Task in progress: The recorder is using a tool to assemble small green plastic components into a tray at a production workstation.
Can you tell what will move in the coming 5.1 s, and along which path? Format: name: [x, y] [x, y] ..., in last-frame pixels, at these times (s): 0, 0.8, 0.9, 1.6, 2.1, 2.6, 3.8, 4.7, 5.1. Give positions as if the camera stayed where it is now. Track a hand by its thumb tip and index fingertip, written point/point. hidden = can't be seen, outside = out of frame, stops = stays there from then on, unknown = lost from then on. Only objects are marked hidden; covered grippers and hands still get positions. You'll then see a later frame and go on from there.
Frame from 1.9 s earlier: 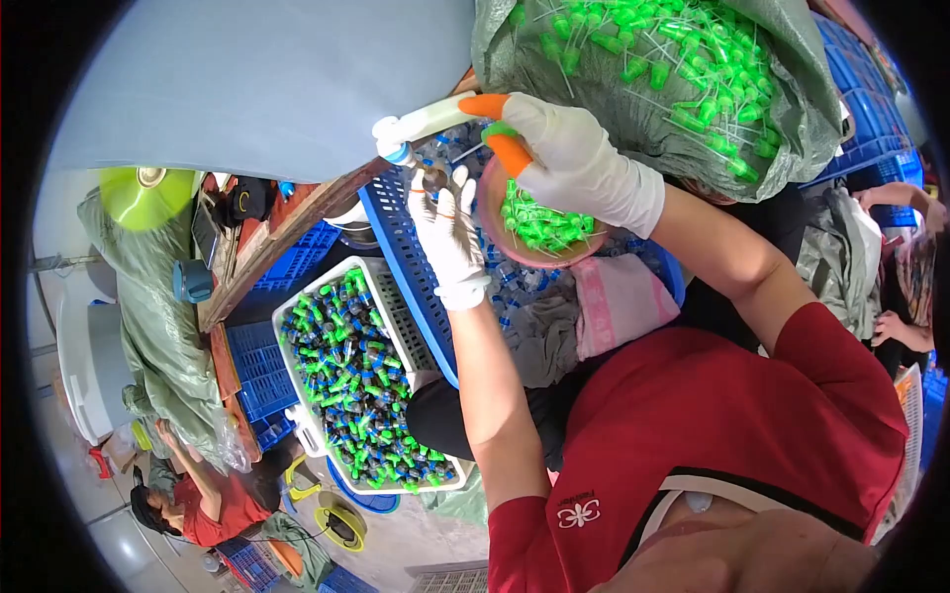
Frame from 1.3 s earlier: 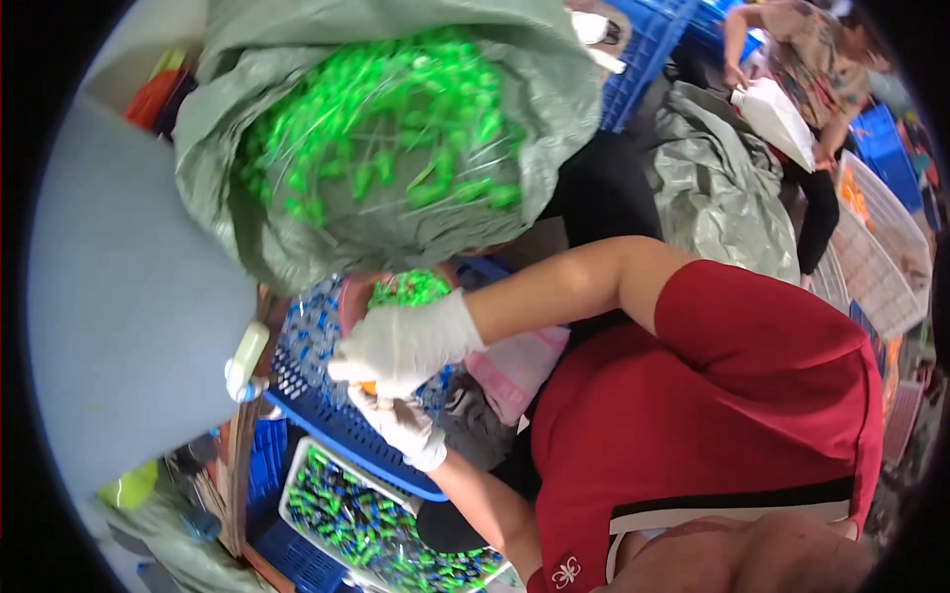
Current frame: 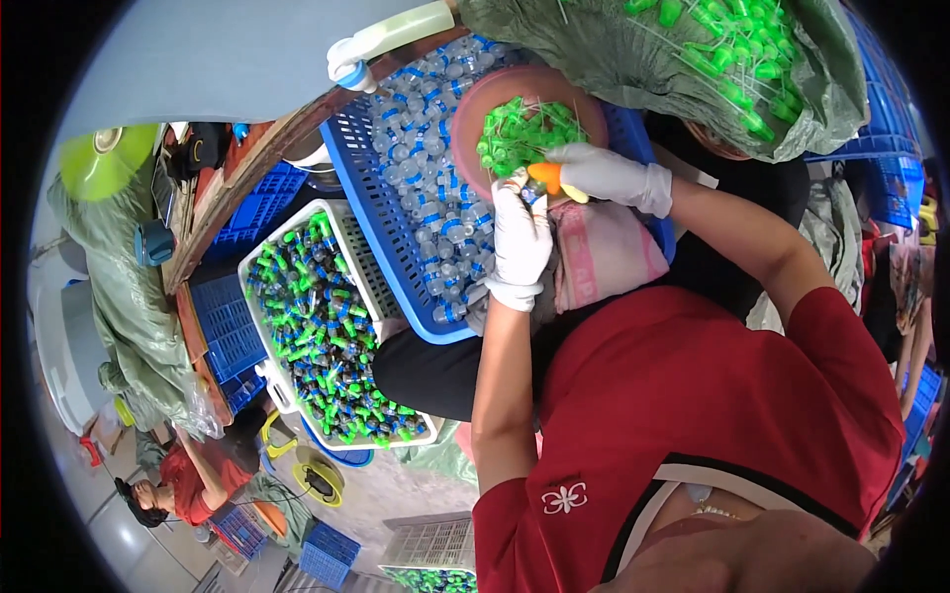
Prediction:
white tap lever with tube extension: [398, 30] [398, 30] [398, 30] [398, 30] [402, 49] [402, 50] [398, 39] stops
small clear bottle with blue label: [530, 191] [344, 298] hidden hidden hidden hidden hidden hidden hidden
small clear bottle with blue label: hidden hidden hidden [395, 111] [394, 100] [393, 96] [467, 178] [340, 299] hidden
left hand: [536, 195]/[524, 175] [390, 277]/[371, 269] [429, 244]/[413, 232] [410, 122]/[380, 104] [415, 108]/[390, 88] [412, 107]/[391, 87] [485, 176]/[460, 159] [374, 290]/[359, 280] [450, 225]/[446, 205]
right hand: [551, 178]/[534, 162] [534, 154]/[525, 137] [542, 133]/[535, 117] [499, 93]/[464, 71] [479, 54]/[442, 36] [478, 58]/[450, 44] [490, 171]/[491, 155] [518, 144]/[516, 137] [530, 146]/[522, 131]

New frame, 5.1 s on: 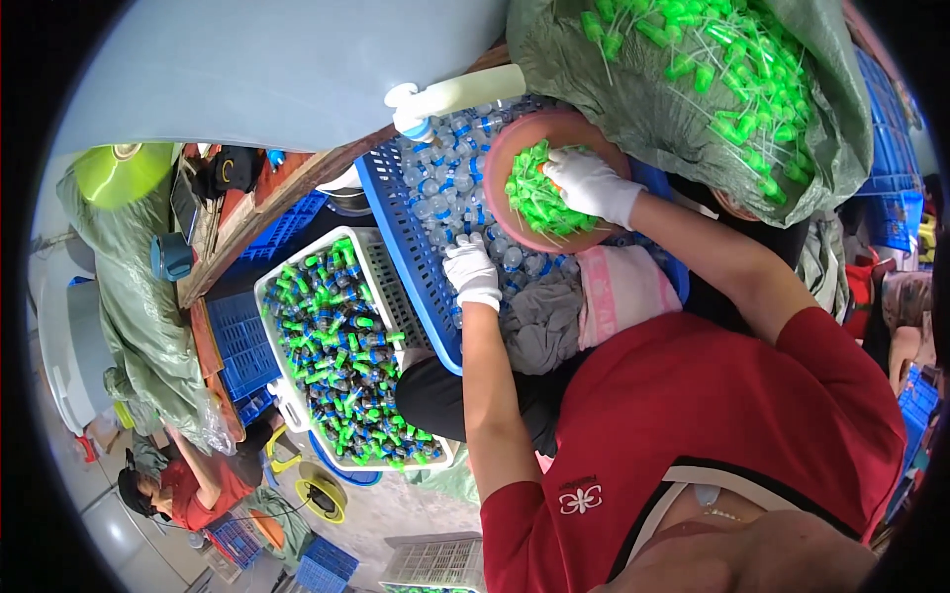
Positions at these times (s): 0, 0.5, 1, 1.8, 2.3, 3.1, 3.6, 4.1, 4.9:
small clear bottle with blue label: [465, 242] [473, 195] [451, 153] [452, 148] [456, 151] [542, 186] [549, 210] [542, 219] [503, 280]
green spray cap with tube: [548, 166] [550, 150] [556, 115] [550, 105] [552, 102] [558, 170] [566, 194] [564, 203] [518, 262]
left hand: [474, 254]/[471, 234] [490, 202]/[461, 187] [455, 168]/[434, 147] [466, 154]/[439, 126] [473, 161]/[444, 135] [558, 206]/[542, 175] [560, 219]/[551, 195] [554, 225]/[541, 204] [513, 287]/[497, 269]
right hand: [558, 184]/[551, 168] [522, 192]/[507, 178] [543, 134]/[531, 103] [548, 107]/[527, 89] [542, 115]/[526, 81] [567, 168]/[550, 162] [574, 197]/[552, 181] [573, 206]/[563, 191] [558, 247]/[548, 229]

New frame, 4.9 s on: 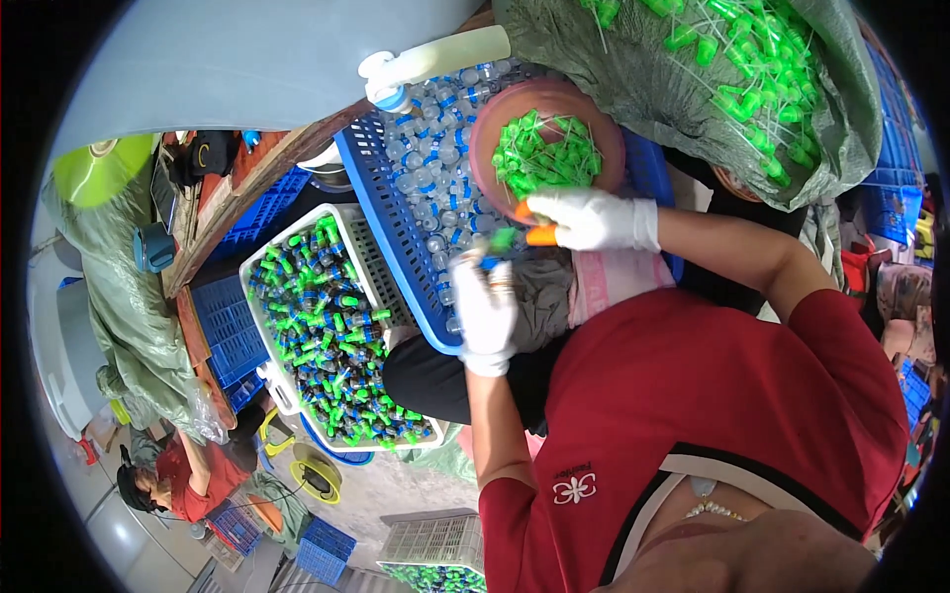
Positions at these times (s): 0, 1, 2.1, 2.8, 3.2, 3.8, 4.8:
small clear bottle with blue label: hidden [459, 220] [424, 119] [430, 129] [494, 159] [551, 200] hidden
green spray cap with tube: hidden [527, 174] [523, 80] [526, 76] [517, 140] [570, 191] hidden
left hand: [499, 265]/[481, 247] [478, 219]/[461, 210] [448, 129]/[408, 107] [450, 136]/[415, 115] [506, 174]/[481, 144] [552, 206]/[540, 180] [481, 225]/[472, 205]
right hand: [545, 223]/[535, 204] [529, 186]/[529, 169] [523, 99]/[498, 67] [531, 96]/[506, 59] [529, 159]/[508, 126] [572, 183]/[559, 161] [560, 148]/[553, 133]

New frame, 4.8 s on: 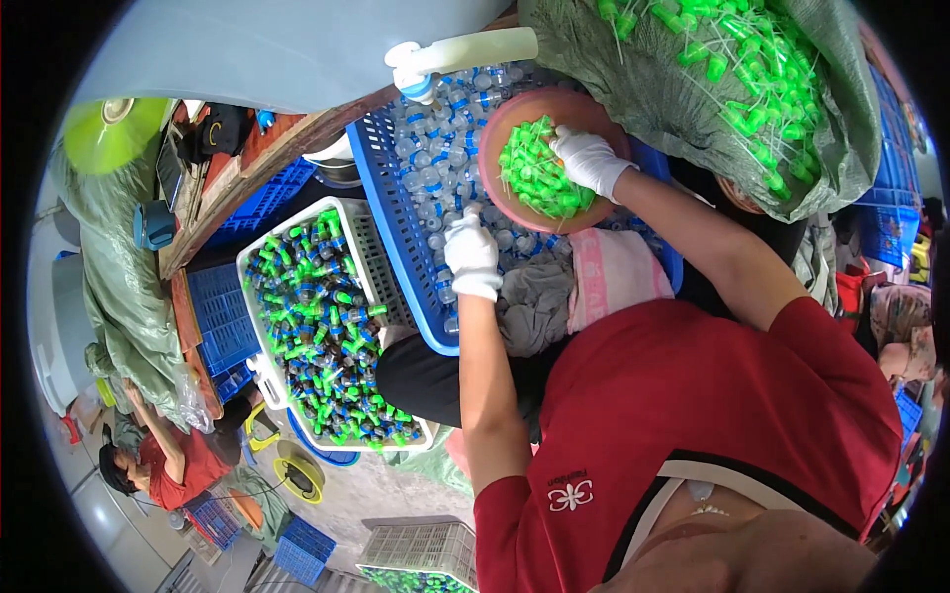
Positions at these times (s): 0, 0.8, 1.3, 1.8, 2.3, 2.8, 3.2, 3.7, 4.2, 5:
small clear bottle with blue label: [471, 215] [445, 128] [442, 120] [442, 121] [474, 142] [497, 192] [499, 205] [512, 262] hidden hidden
green spray cap with tube: [549, 139] [559, 113] [553, 112] [547, 111] [541, 110] [529, 162] [522, 190] [546, 238] hidden hidden
left hand: [482, 230]/[475, 210] [461, 145]/[427, 112] [458, 134]/[429, 104] [459, 135]/[428, 103] [488, 159]/[466, 126] [528, 195]/[507, 166] [517, 208]/[495, 185] [516, 261]/[495, 239] [519, 278]/[505, 264] [528, 276]/[519, 279]
right hand: [564, 159]/[559, 144] [556, 135]/[538, 107] [548, 88]/[522, 63] [543, 88]/[519, 63] [534, 126]/[525, 93] [515, 200]/[508, 169] [526, 199]/[521, 185] [546, 257]/[531, 252] [582, 224]/[574, 216] [568, 232]/[560, 221]

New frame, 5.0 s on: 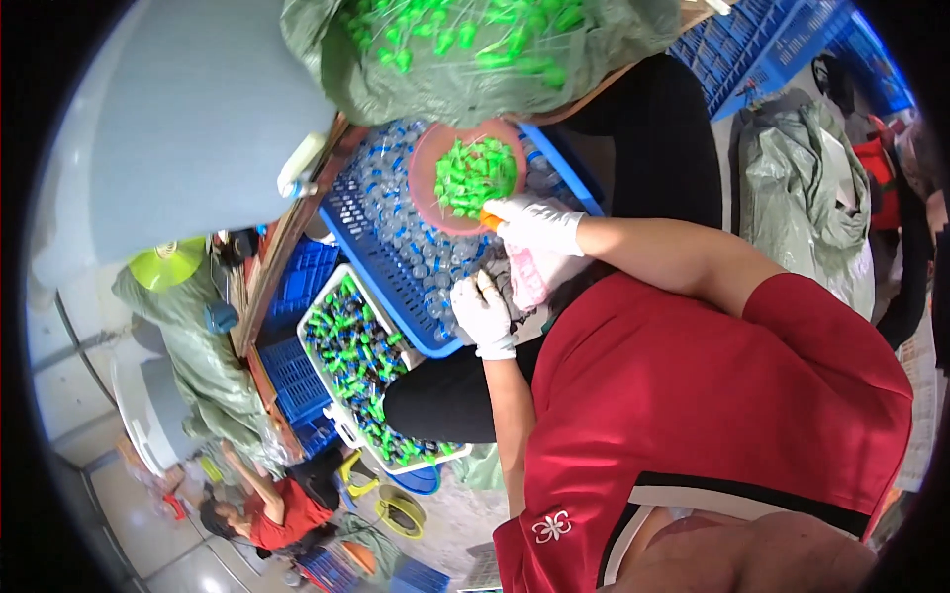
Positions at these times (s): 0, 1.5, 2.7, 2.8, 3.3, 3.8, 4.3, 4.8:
white tap lever with tube extension: [301, 160] [301, 160] [301, 160] [301, 160] [301, 160] [323, 156] [327, 157] [315, 150]
small clear bottle with blue label: hidden hidden [414, 239] [410, 238] [353, 194] [352, 185] [354, 186] [363, 190]
green spray cap with tube: hidden hidden [466, 184] [463, 184] [371, 169] [368, 141] stops
pink towel: [540, 270] [527, 239] [457, 229] stops
gray rag: [502, 286] [456, 313] [395, 282] stops
left hand: [480, 274]/[478, 279] [528, 263]/[516, 251] [427, 239]/[419, 230] [425, 246]/[419, 235] [362, 198]/[340, 187] [363, 187]/[344, 180] [365, 188]/[346, 181] [377, 196]/[354, 185]
right hand: [495, 225]/[489, 219] [568, 167]/[554, 159] [477, 189]/[465, 177] [472, 191]/[462, 179] [375, 184]/[353, 171] [369, 147]/[345, 136] [368, 147]/[346, 137] [366, 158]/[337, 139]

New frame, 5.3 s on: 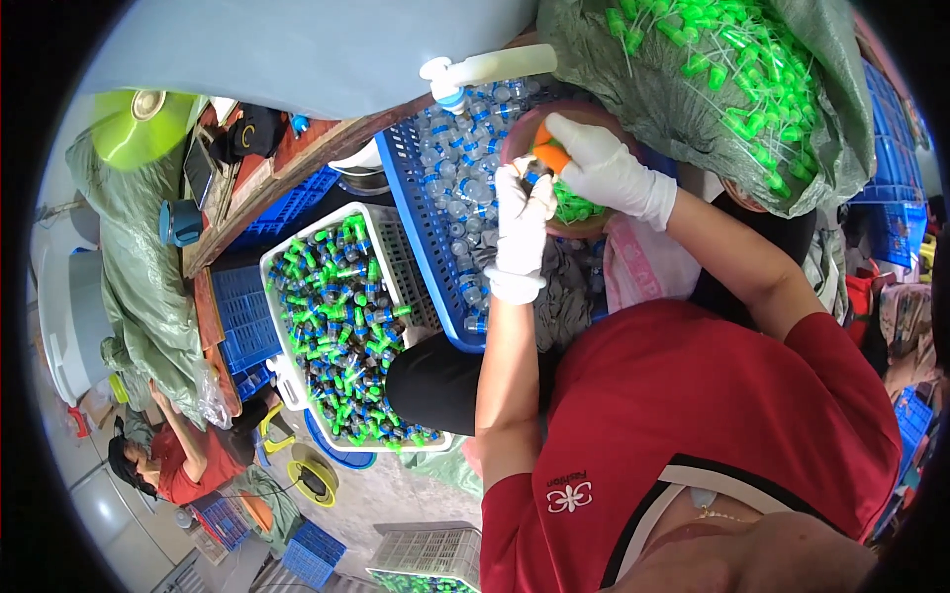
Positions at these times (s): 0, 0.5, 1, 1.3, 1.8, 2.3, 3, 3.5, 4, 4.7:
small clear bottle with blue label: [534, 175] [554, 182] [546, 224] [509, 241] hidden hidden hidden hidden hidden hidden
green spray cap with tube: [551, 157] [565, 167] [565, 212] [526, 222] hidden hidden hidden hidden hidden hidden
small clear bottle with blue label: hidden hidden hidden hidden [463, 193] [469, 140] [469, 128] [470, 132] [533, 176] [539, 207]
green spray cap with tube: hidden hidden hidden hidden [535, 164] [565, 125] [563, 99] [559, 95] [551, 158] [559, 191]
left hand: [548, 184]/[539, 165] [563, 185]/[549, 170] [558, 229]/[547, 207] [519, 242]/[504, 224] [481, 199]/[468, 186] [486, 155]/[456, 129] [487, 138]/[460, 115] [485, 143]/[458, 119] [555, 186]/[538, 160] [551, 216]/[538, 193]
right hand: [547, 155]/[546, 140] [569, 168]/[557, 138] [572, 221]/[561, 205] [552, 223]/[539, 206] [539, 176]/[535, 158] [551, 140]/[541, 98] [547, 108]/[536, 80] [547, 113]/[536, 78] [543, 170]/[542, 153] [571, 199]/[563, 171]

